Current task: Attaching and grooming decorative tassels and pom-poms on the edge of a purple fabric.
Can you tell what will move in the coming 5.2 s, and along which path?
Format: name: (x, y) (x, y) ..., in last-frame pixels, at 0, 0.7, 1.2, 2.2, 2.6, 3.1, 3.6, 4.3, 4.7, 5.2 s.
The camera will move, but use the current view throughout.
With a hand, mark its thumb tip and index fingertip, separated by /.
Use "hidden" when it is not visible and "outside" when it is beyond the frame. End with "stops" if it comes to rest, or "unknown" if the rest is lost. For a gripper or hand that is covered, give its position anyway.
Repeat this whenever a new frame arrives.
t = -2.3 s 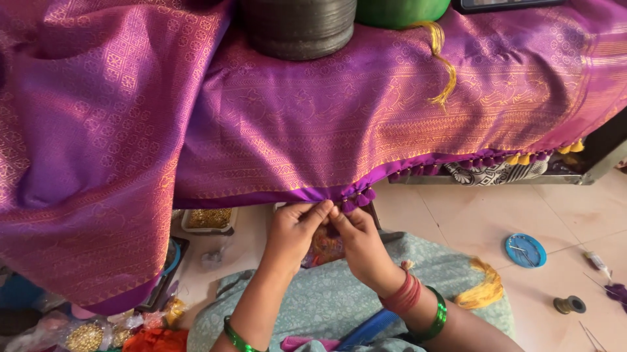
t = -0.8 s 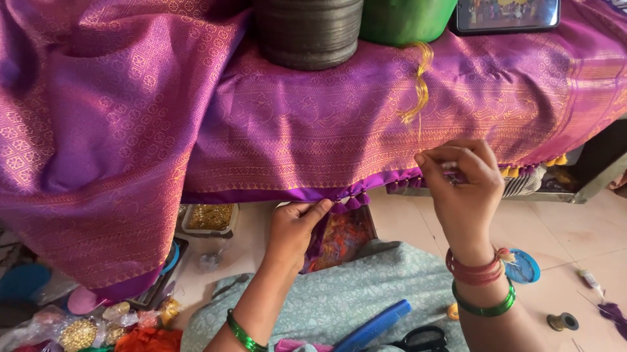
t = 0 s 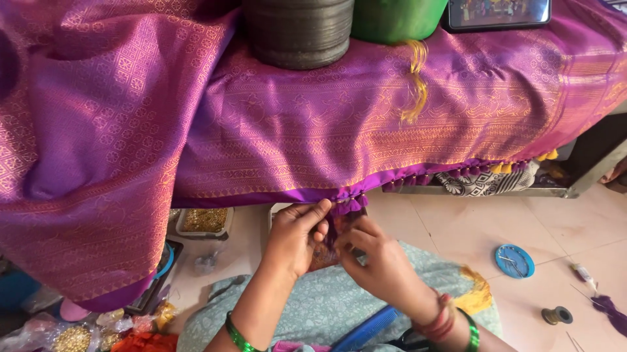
short purple thread bundle: (331, 233) (327, 228) (324, 240) (328, 229) (329, 229) (318, 229) (319, 234) (316, 239) stops
thin gold thread strand: hidden hidden (329, 226) (335, 251) (328, 251) hidden hidden (326, 213) stops
left hand: (325, 204)/(330, 209) (320, 204)/(322, 204) (322, 205)/(329, 210) (321, 203)/(327, 207) (324, 204)/(329, 208) (318, 205)/(321, 214) (323, 211)/(325, 213) (317, 207)/(313, 205) (313, 217)/(313, 211) (307, 214)/(304, 213)
right hand: (345, 245)/(344, 238) (396, 229)/(384, 217) (331, 247)/(323, 223) (363, 269)/(360, 261) (362, 265)/(360, 257) (343, 250)/(337, 243) (318, 202)/(301, 191) (304, 199)/(296, 188) (350, 215)/(343, 212) (304, 195)/(299, 192)

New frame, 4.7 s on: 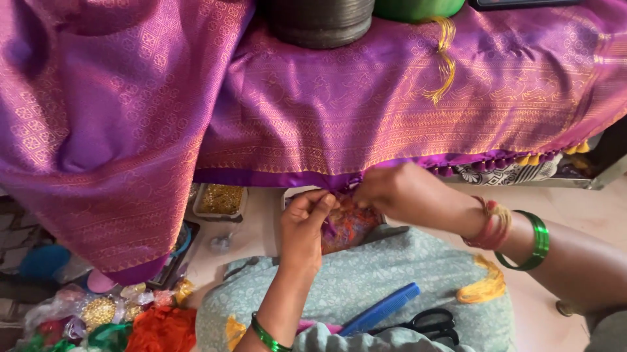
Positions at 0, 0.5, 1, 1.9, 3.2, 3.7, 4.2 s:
left hand: (329, 199)/(329, 193) (324, 195)/(321, 194) (328, 199)/(330, 196) (334, 197)/(334, 193) (335, 197)/(332, 197) (344, 203)/(341, 197) (330, 198)/(331, 195)
right hand: (367, 198)/(360, 195) (321, 176)/(316, 173) (361, 190)/(356, 183) (344, 187)/(347, 177) (342, 189)/(342, 189) (360, 207)/(353, 199) (352, 204)/(332, 175)

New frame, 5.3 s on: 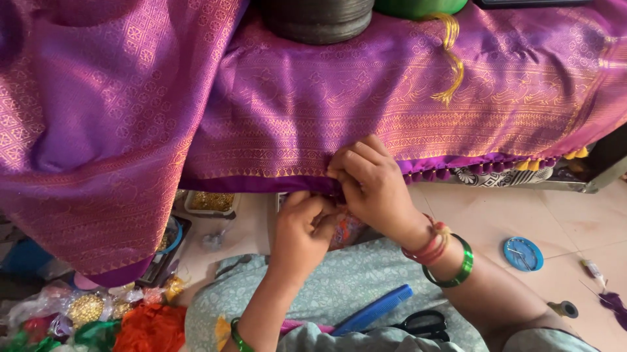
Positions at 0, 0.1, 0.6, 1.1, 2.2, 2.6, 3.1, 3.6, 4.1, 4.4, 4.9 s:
thin gold thread strand: (339, 203) (341, 202) (323, 170) (336, 190) (339, 187) (326, 185) (317, 181) (333, 190) (343, 187) (334, 196) (326, 200)
left hand: (341, 213)/(334, 212) (344, 217)/(340, 211) (327, 208)/(331, 192) (317, 196)/(321, 186) (338, 198)/(337, 189) (319, 195)/(320, 192) (314, 200)/(317, 195) (325, 195)/(328, 199) (321, 184)/(314, 188) (315, 188)/(311, 192) (328, 217)/(327, 213)
right hand: (339, 175)/(338, 172) (339, 175)/(339, 170) (354, 199)/(345, 191) (353, 195)/(349, 187) (355, 190)/(344, 181) (337, 195)/(327, 158) (333, 204)/(319, 191) (351, 193)/(341, 183) (370, 184)/(370, 182) (365, 198)/(365, 198) (365, 252)/(357, 249)

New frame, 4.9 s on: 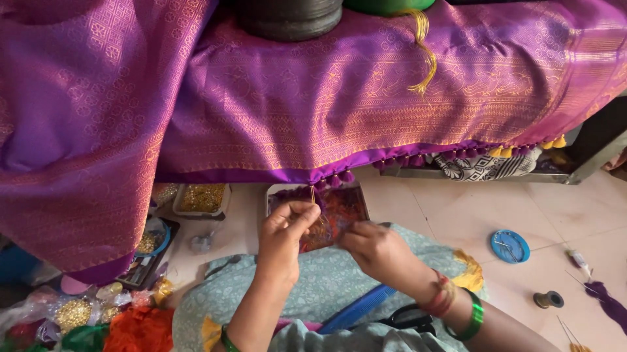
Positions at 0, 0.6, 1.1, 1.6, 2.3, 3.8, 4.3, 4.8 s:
black-handled scissors: (409, 319) (418, 324) (424, 251) (400, 229) (402, 195) (441, 346) (447, 347) (455, 348)
short purple thread bundle: (318, 202) (311, 193) (310, 190) (305, 189) (311, 197) (318, 244) (354, 258) (367, 218)
thin gold thread strand: (312, 195) (309, 190) (306, 182) (303, 185) hidden hidden hidden hidden
left hand: (315, 211)/(314, 207) (311, 205)/(308, 205) (297, 186)/(291, 191) (293, 194)/(289, 197) (308, 177)/(315, 177) (318, 227)/(329, 231) (346, 237)/(358, 242) (289, 189)/(283, 186)
right hand: (352, 245)/(344, 242) (445, 333)/(432, 327) (451, 297)/(455, 277) (418, 258)/(422, 260) (422, 238)/(433, 208) (467, 351)/(456, 340) (368, 273)/(347, 256) (384, 203)/(379, 196)

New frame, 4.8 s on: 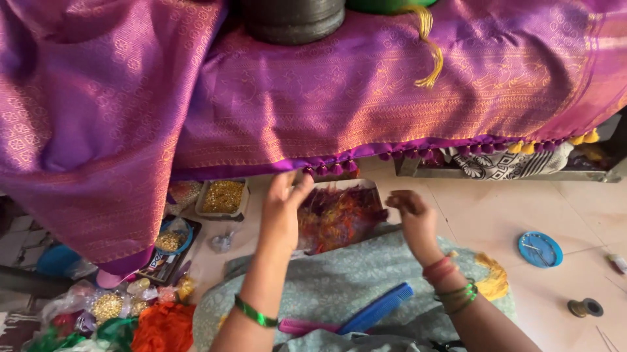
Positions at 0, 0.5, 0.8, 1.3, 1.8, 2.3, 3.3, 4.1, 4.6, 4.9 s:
blue comb: (378, 308) (378, 308) (378, 308) (378, 308) (378, 308) (430, 283) (427, 298) (570, 291) (558, 253) (485, 270)
short yellow thread bundle: (493, 279) (493, 279) (493, 279) (493, 279) (506, 279) (604, 246) (382, 279) (588, 266) (570, 263) (574, 267)
short purple thread bundle: (377, 215) (535, 272) outside outside stops
left hand: (301, 187)/(296, 185) (320, 169)/(331, 172) (300, 185)/(304, 177) (253, 235)/(259, 224) (345, 290)/(347, 290) (406, 306)/(406, 300) (318, 249)/(322, 245) (458, 273)/(461, 271) (461, 286)/(463, 292) (450, 281)/(452, 286)
right hand: (396, 202)/(391, 195) (573, 268)/(597, 257) outside (526, 287)/(526, 283) (456, 310)/(438, 296) (474, 318)/(455, 299) (429, 303)/(425, 294) (563, 315)/(567, 312) (548, 290)/(558, 288) (508, 321)/(505, 300)

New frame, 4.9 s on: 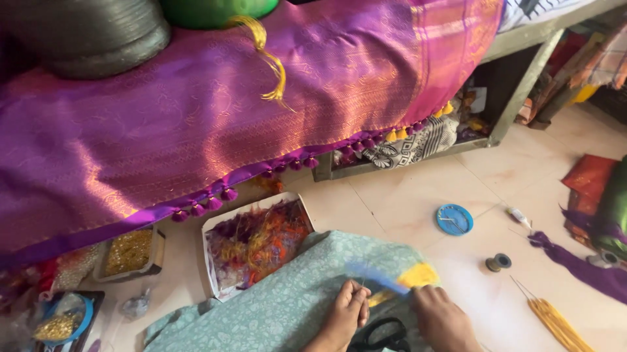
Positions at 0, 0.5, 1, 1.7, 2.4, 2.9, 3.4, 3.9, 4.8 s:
blue comb: (379, 279) (445, 243) (360, 295) (414, 262) (429, 253) (405, 276) (385, 296) (367, 282) (372, 283)
short yellow thread bundle: (411, 280) (383, 290) (385, 277) (377, 286) (325, 276) (229, 295) (230, 275) (246, 283) (425, 191)
left hand: (363, 291)/(366, 295) (342, 296)/(345, 302) (341, 299)/(345, 303) (339, 299)/(343, 304) (278, 270)/(289, 273) (206, 283)/(213, 281) (209, 263)/(217, 261) (305, 274)/(303, 277) (340, 200)/(339, 195)
right hand: (422, 313)/(416, 294) (449, 282)/(444, 278) (422, 311)/(412, 294) (440, 294)/(442, 289) (449, 287)/(452, 280) outside/(364, 337) (402, 330)/(408, 314) (351, 287)/(344, 265) (448, 168)/(444, 152)

